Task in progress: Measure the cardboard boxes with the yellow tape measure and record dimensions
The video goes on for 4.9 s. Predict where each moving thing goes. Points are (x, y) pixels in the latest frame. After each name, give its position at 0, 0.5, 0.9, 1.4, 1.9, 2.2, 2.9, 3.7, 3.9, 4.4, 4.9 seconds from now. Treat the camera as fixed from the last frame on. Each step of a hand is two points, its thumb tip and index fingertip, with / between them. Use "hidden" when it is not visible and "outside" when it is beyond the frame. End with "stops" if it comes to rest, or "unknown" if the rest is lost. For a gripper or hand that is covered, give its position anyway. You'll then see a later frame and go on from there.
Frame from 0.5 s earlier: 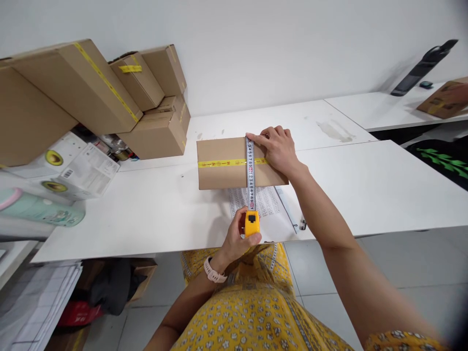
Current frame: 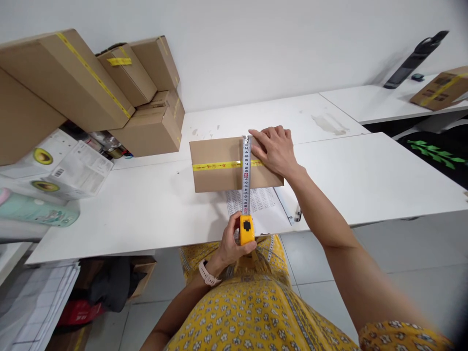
yellow tape measure: (246, 228) (247, 243) (247, 243) (250, 250) (234, 222) (215, 167) stops
cardboard box with yellow tape strip: (236, 164) (238, 178) (240, 169) (237, 163) stops
black and clear pen: (298, 213) (298, 213) (298, 213) (298, 213) (297, 199) (295, 196) (286, 225) (284, 215) (282, 217) stops
left hand: (255, 243)/(243, 213) (252, 261)/(245, 228) (251, 261)/(246, 228) (254, 271)/(251, 235) (241, 238)/(222, 203) (222, 181)/(215, 153) (253, 239)/(255, 223) (255, 237)/(258, 227) stops
right hand: (252, 145)/(248, 130) (260, 177)/(267, 159) (262, 180)/(266, 169) (310, 180)/(298, 173) (292, 200)/(295, 200) (290, 195)/(292, 188) (285, 210)/(267, 214) (254, 210)/(261, 216) stops

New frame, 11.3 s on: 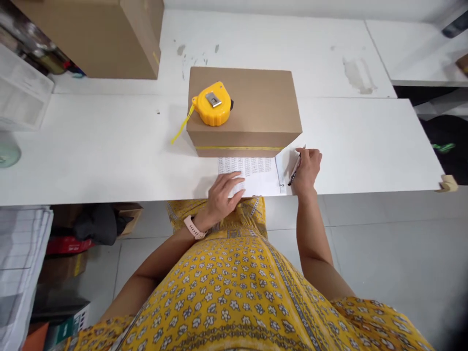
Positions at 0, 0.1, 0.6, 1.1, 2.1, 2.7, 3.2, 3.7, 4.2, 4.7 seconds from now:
yellow tape measure: (214, 104) (214, 104) (215, 113) (233, 132) (162, 86) (164, 88) (179, 110) (245, 157) (250, 169) (185, 163)
black and clear pen: (294, 168) (295, 167) (300, 186) stops
left hand: (243, 189)/(245, 180) (232, 171)/(231, 160) (232, 108)/(216, 87) (239, 107)/(238, 110) (157, 59)/(168, 76) (160, 73)/(170, 85) (185, 118)/(189, 103) (264, 153)/(261, 155) (271, 170)/(263, 163) (194, 163)/(180, 148)

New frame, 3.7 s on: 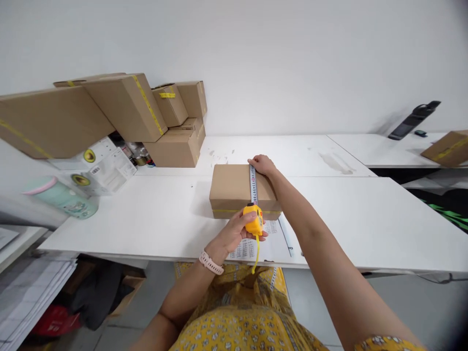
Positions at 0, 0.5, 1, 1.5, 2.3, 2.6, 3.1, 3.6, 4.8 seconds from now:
yellow tape measure: (253, 219) (258, 229) (208, 221) (223, 224) (241, 256) (240, 254) (240, 255) (239, 271) (243, 272)
left hand: (260, 214)/(262, 217) (266, 226)/(264, 223) (215, 220)/(206, 210) (233, 236)/(225, 210) (251, 269)/(247, 246) (249, 267)/(247, 242) (246, 272)/(244, 241) (242, 286)/(238, 249) (244, 290)/(244, 256)
right hand: (248, 162)/(252, 166) (254, 161)/(254, 165) (290, 191)/(283, 184) (277, 170)/(272, 166) (270, 174)/(255, 162) (263, 173)/(251, 164) (269, 171)/(256, 162) (261, 183)/(263, 171) (302, 206)/(293, 191)

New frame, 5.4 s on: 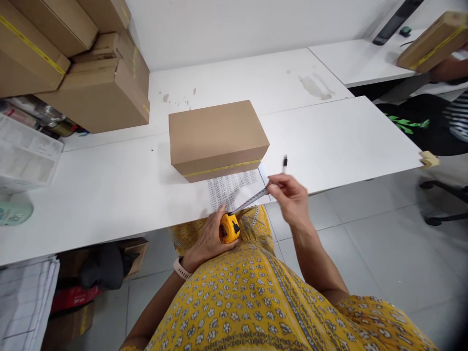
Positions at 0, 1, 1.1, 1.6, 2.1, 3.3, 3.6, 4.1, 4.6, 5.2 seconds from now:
yellow tape measure: (230, 227) (191, 138) stops
black and clear pen: (284, 167) (290, 179) (305, 184) (262, 186) (263, 182) stops
left hand: (236, 239)/(226, 205) (204, 155)/(195, 135) (219, 181)/(218, 169) (242, 210)/(244, 200) stops
right hand: (267, 186)/(267, 180) (292, 168)/(287, 162) (297, 177)/(292, 169) (262, 179)/(247, 182) (245, 181)/(251, 186) (243, 183)/(251, 189) (244, 182)/(252, 189) (244, 183)/(252, 189) (245, 182)/(253, 188) (245, 181)/(253, 183)

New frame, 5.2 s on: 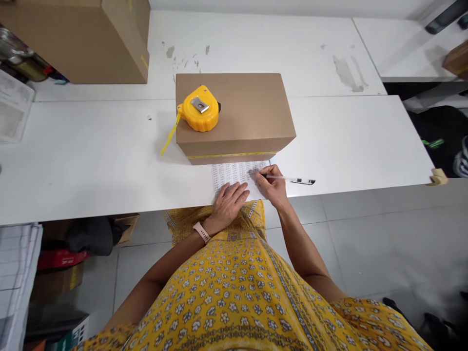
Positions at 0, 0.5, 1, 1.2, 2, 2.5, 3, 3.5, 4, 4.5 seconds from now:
black and clear pen: (284, 178) (281, 176) (279, 176) (281, 176) (281, 174) (281, 174) (283, 174) (281, 174) (281, 174) (298, 181)
right hand: (255, 173)/(262, 176) (254, 174)/(261, 179) (254, 174)/(261, 180) (254, 174)/(261, 179) (254, 173)/(261, 178) (255, 173)/(262, 178) (256, 174)/(262, 179) (256, 173)/(263, 178) (256, 173)/(263, 179) (272, 166)/(275, 171)

